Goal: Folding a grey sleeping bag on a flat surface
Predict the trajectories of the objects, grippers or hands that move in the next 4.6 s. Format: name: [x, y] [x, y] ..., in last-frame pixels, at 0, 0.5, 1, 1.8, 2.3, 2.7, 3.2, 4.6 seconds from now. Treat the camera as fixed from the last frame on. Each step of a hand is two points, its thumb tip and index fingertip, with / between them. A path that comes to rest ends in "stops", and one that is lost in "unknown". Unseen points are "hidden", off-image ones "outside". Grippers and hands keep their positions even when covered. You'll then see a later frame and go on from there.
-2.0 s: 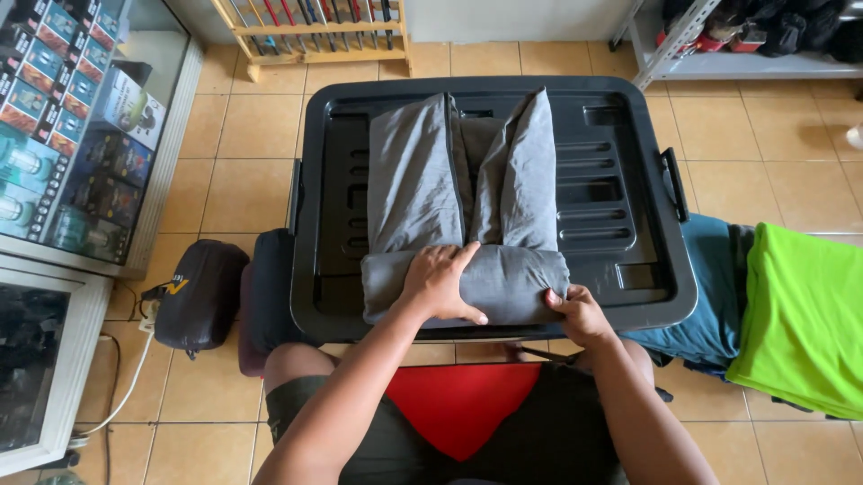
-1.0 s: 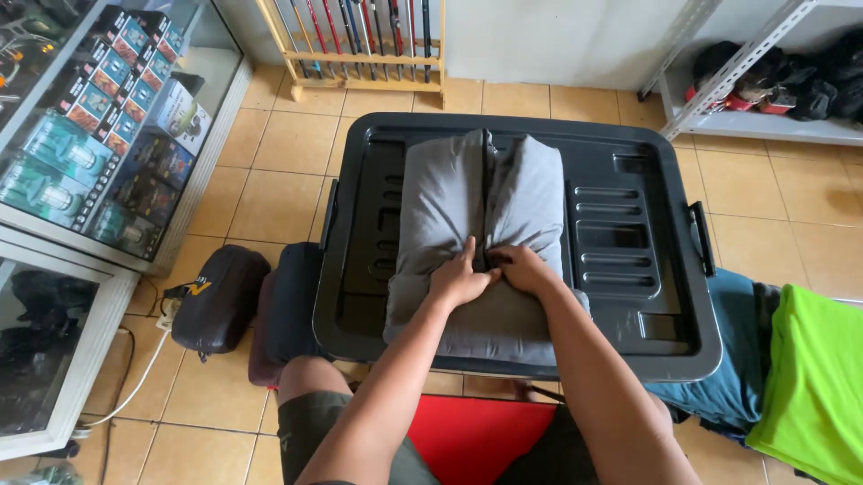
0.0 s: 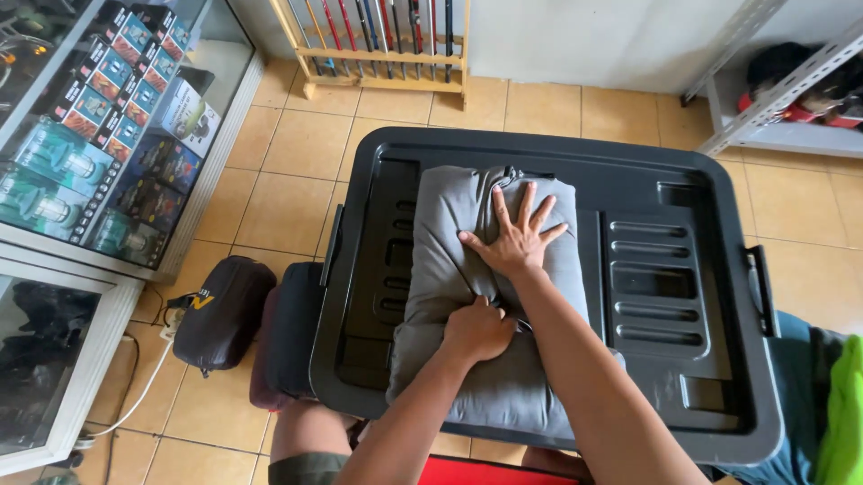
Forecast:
grey sleeping bag: [499, 304] [495, 301] [496, 300] [501, 330] stops
left hand: [516, 317]/[500, 319] [510, 320]/[498, 323] [517, 317]/[501, 324] [521, 346]/[494, 339] [517, 326]/[484, 319] [552, 345]/[500, 346] [543, 340]/[507, 336] [479, 374]/[431, 315]
right hand: [462, 237]/[498, 190] [464, 229]/[493, 192] [499, 312]/[511, 252] [564, 442]/[530, 356] [557, 419]/[516, 342] [556, 417]/[522, 343] [558, 398]/[518, 341] [539, 341]/[562, 319]

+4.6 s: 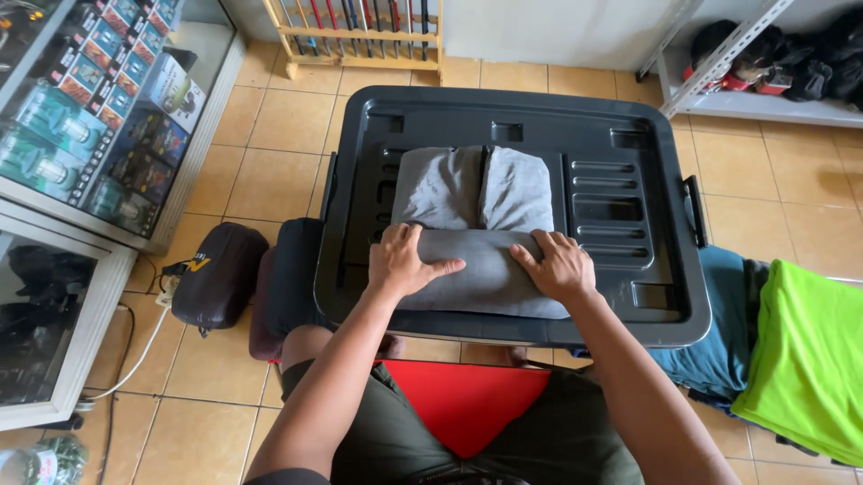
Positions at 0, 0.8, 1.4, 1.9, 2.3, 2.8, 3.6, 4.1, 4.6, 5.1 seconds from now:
grey sleeping bag: [476, 240] [474, 243] [478, 249] [487, 275] [483, 268] [487, 266] [482, 262] [483, 266] [492, 284] [489, 275]
left hand: [463, 271]/[420, 233] [422, 315]/[434, 233] [426, 302]/[433, 250] [430, 295]/[435, 267] [424, 271]/[433, 255] [519, 308]/[492, 238] [484, 265]/[451, 228] [438, 248]/[408, 238] [450, 244]/[415, 253] [462, 221]/[443, 222]
right hand: [513, 249]/[533, 237] [539, 343]/[524, 248] [547, 314]/[522, 241] [563, 312]/[524, 262] [563, 292]/[524, 255] [562, 297]/[526, 254] [521, 261]/[540, 234] [534, 253]/[554, 242] [535, 250]/[553, 255] [521, 242]/[556, 254]

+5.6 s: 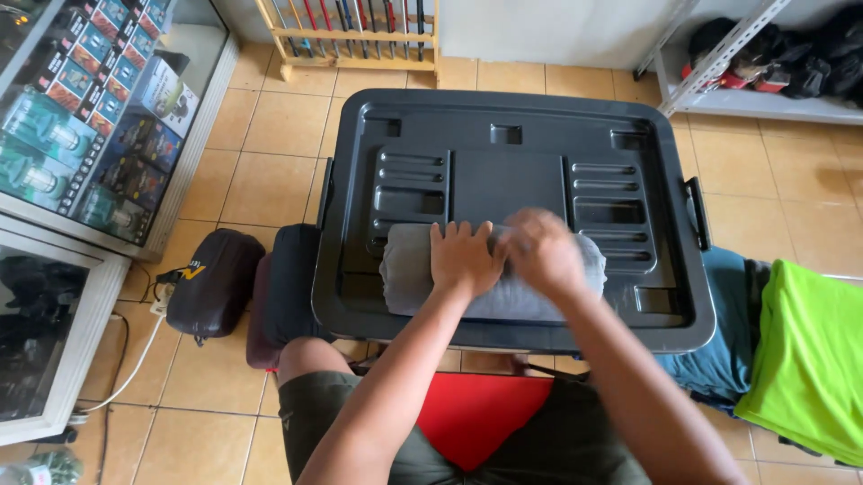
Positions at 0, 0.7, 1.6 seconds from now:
left hand: [503, 241]/[487, 228] [438, 230]/[427, 220] [498, 239]/[481, 223]
right hand: [509, 236]/[513, 223] [503, 241]/[523, 224] [588, 282]/[608, 258]

